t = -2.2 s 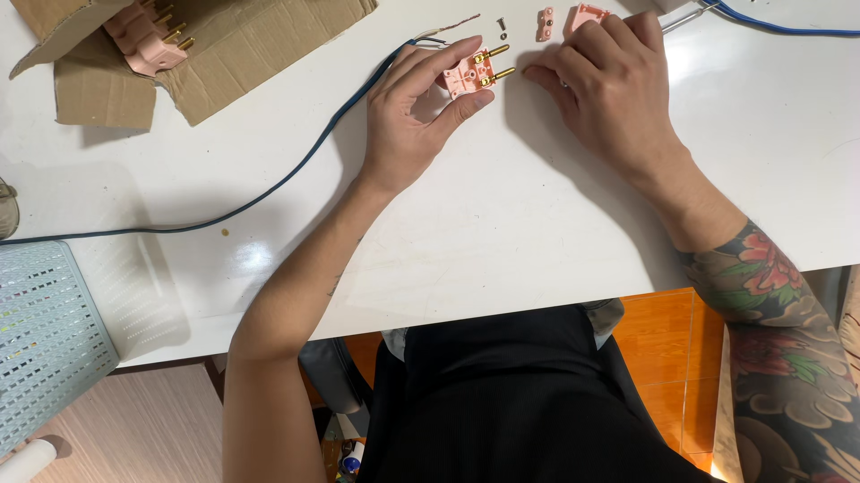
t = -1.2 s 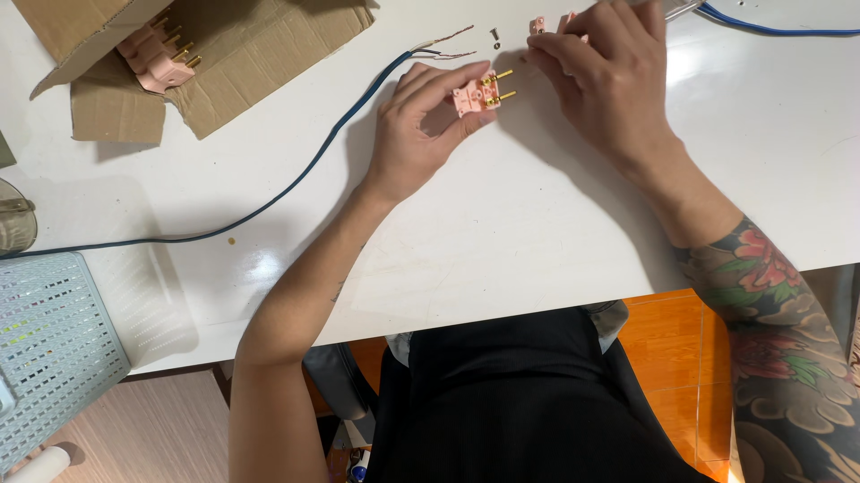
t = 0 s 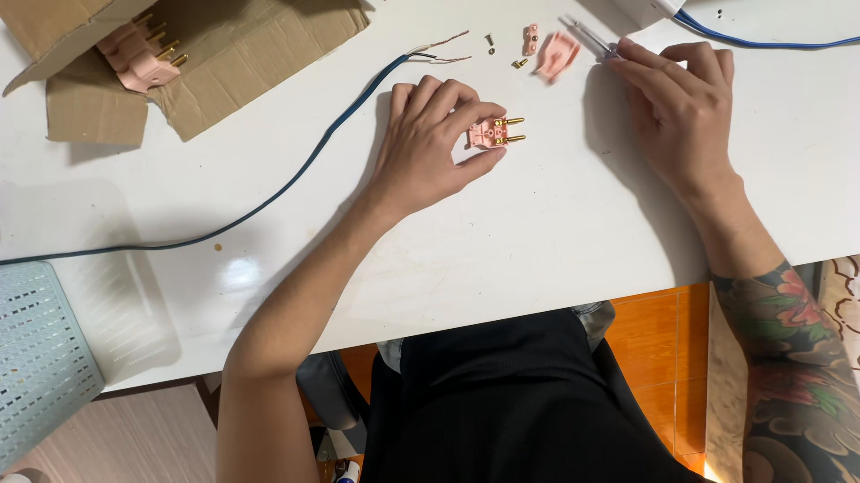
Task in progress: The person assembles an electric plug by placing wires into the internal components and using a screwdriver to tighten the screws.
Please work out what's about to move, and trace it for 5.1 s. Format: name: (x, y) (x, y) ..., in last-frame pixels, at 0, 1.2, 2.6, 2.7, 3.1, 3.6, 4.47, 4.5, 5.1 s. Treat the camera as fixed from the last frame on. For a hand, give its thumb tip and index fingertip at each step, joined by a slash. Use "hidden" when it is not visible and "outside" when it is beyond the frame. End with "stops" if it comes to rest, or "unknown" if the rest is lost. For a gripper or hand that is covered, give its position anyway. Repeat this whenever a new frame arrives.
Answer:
brass plug pin: (511, 122) (504, 120) (502, 118) (503, 117) (502, 117) (504, 116) (503, 118) (502, 119) (492, 110)
left hand: (501, 146)/(498, 119) (503, 146)/(496, 111) (503, 143)/(497, 112) (503, 142)/(495, 109) (507, 140)/(494, 108) (508, 154)/(496, 95) (499, 127)/(494, 117) (500, 129)/(494, 116) (489, 118)/(488, 107)
right hand: (638, 64)/(614, 62) (509, 117)/(511, 104) (510, 115)/(513, 112) (511, 114)/(511, 110) (509, 112)/(511, 107) (517, 110)/(519, 107) (517, 114)/(512, 108) (517, 115)/(511, 109) (504, 108)/(496, 98)

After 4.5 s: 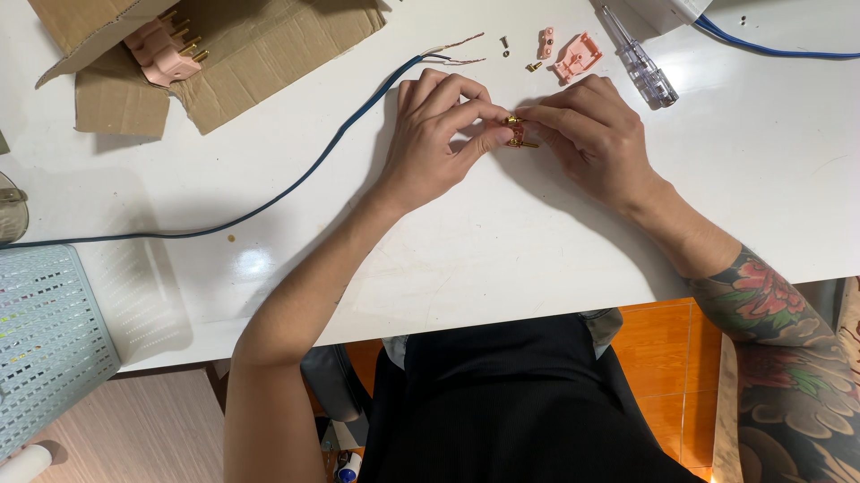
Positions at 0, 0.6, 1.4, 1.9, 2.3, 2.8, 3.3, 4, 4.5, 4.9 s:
brass plug pin: (515, 121) (504, 112) (514, 110) (538, 88) (538, 99) (531, 105) (526, 108) (523, 112) (508, 125) (505, 124)
blue cable with stripped ends: (279, 197) (279, 197) (279, 197) (280, 201) (268, 216) stops
left hand: (512, 131)/(507, 118) (501, 120)/(501, 109) (506, 117)/(512, 110) (451, 57)/(434, 65) (485, 105)/(482, 110) (490, 125)/(497, 124) (492, 125)/(495, 128) (492, 126)/(491, 127) (498, 132)/(497, 125) (499, 134)/(498, 124)
right hand: (529, 118)/(524, 111) (517, 110)/(509, 100) (525, 108)/(521, 101) (545, 87)/(545, 78) (546, 98)/(546, 89) (539, 102)/(534, 93) (536, 103)/(532, 98) (532, 106)/(528, 102) (515, 119)/(511, 115) (515, 120)/(509, 114)

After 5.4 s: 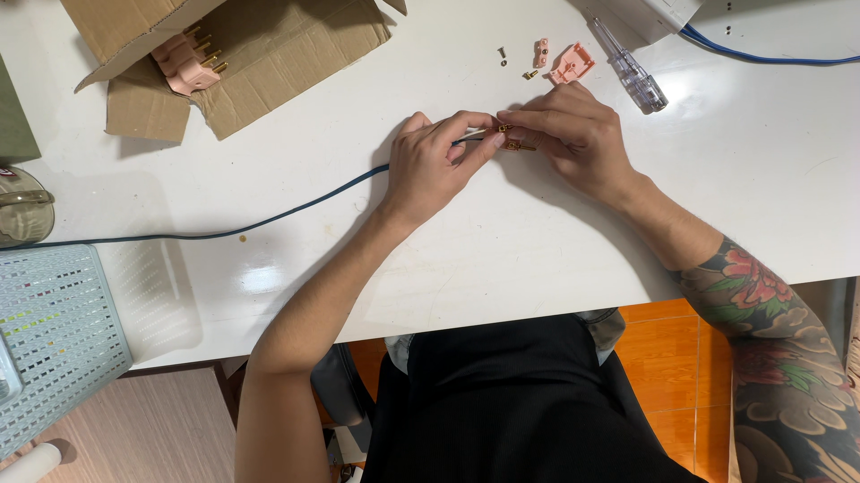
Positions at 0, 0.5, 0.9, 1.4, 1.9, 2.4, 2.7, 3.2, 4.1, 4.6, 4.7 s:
right hand: (512, 130)/(505, 117) (514, 128)/(506, 117) (510, 131)/(506, 114) (524, 123)/(525, 93) (516, 127)/(515, 113) (513, 127)/(511, 116) (516, 123)/(511, 115) (517, 127)/(508, 114) (515, 132)/(507, 115) (521, 132)/(517, 106) (548, 94)/(536, 86)

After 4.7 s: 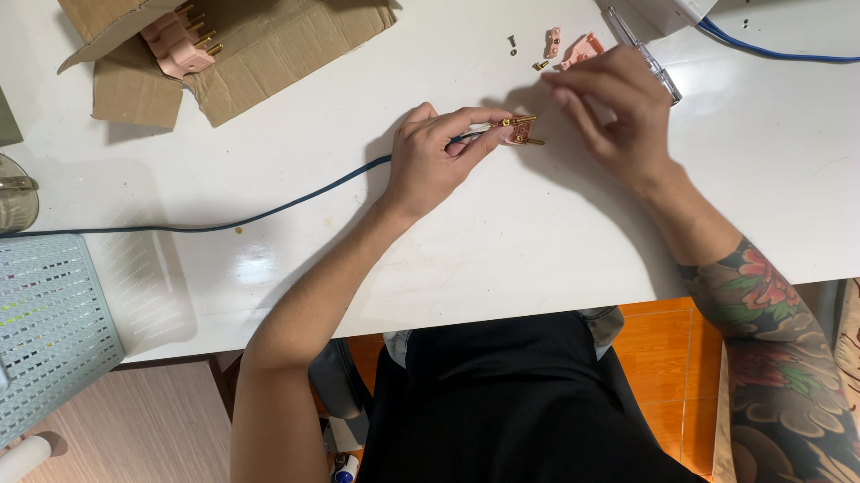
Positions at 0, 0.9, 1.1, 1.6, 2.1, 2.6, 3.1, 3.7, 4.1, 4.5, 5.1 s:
brass plug pin: (517, 119) (517, 126) (522, 132) (529, 125) (527, 121) (531, 121) (537, 117) stops
left hand: (505, 132)/(505, 122) (508, 133)/(508, 124) (513, 142)/(517, 130) (521, 164)/(515, 115) (525, 163)/(521, 113) (526, 158)/(531, 107) (525, 157)/(528, 118) (520, 134)/(527, 117) (520, 131)/(524, 115) (521, 137)/(517, 113) (523, 134)/(518, 122)
right hand: (560, 87)/(548, 77) (535, 129)/(531, 119) (536, 134)/(533, 123) (544, 132)/(550, 122) (541, 121)/(550, 114) (540, 121)/(547, 109) (541, 119)/(546, 107) (546, 117)/(548, 106) (548, 113)/(543, 105) (550, 113)/(548, 100) (541, 133)/(543, 118)

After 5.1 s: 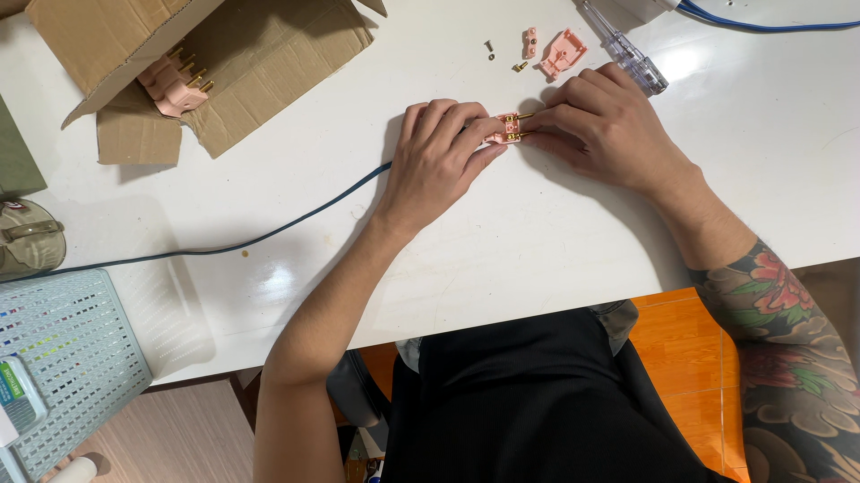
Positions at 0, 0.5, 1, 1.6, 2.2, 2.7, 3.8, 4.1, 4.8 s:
pink plug body: (505, 129) (505, 128) (504, 127) (500, 129) (506, 124) (502, 124) (497, 123) (496, 121) (492, 117)
brass plug pin: (521, 117) (522, 114) (521, 114) (522, 117) (522, 116) (521, 116) (511, 109) (511, 107) (506, 104)
brass plug pin: (519, 136) (520, 133) (522, 133) (523, 132) (511, 140) (509, 145) (531, 127) (533, 120) (527, 125)
left hand: (505, 138)/(498, 126) (504, 138)/(492, 129) (503, 139)/(491, 127) (504, 135)/(494, 120) (508, 138)/(498, 134) (517, 151)/(498, 144) (484, 124)/(479, 123) (483, 123)/(478, 122) (482, 119)/(475, 117)
right hand: (527, 134)/(526, 119) (530, 124)/(541, 115) (532, 125)/(543, 112) (536, 128)/(543, 113) (528, 143)/(523, 134) (514, 144)/(510, 138) (540, 126)/(536, 117) (545, 122)/(534, 113) (537, 129)/(527, 117)

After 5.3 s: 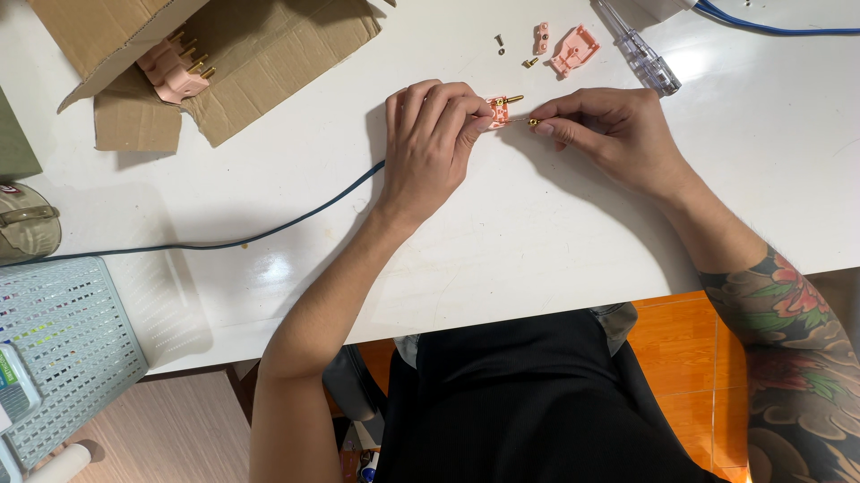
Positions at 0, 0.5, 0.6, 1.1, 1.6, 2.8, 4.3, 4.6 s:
brass plug pin: (533, 122) (534, 122) (534, 123) (515, 137) (515, 137) (532, 126) (514, 130) (511, 130)
left hand: (491, 114)/(482, 113) (485, 114)/(482, 113) (488, 114)/(480, 112) (513, 138)/(498, 127) (511, 132)/(503, 126) (493, 118)/(483, 119) stops
right hand: (543, 129)/(535, 116) (544, 127)/(537, 114) (545, 126)/(535, 117) (529, 140)/(516, 127) (524, 143)/(511, 123) (541, 128)/(538, 116) (523, 131)/(514, 119) (519, 130)/(510, 120)

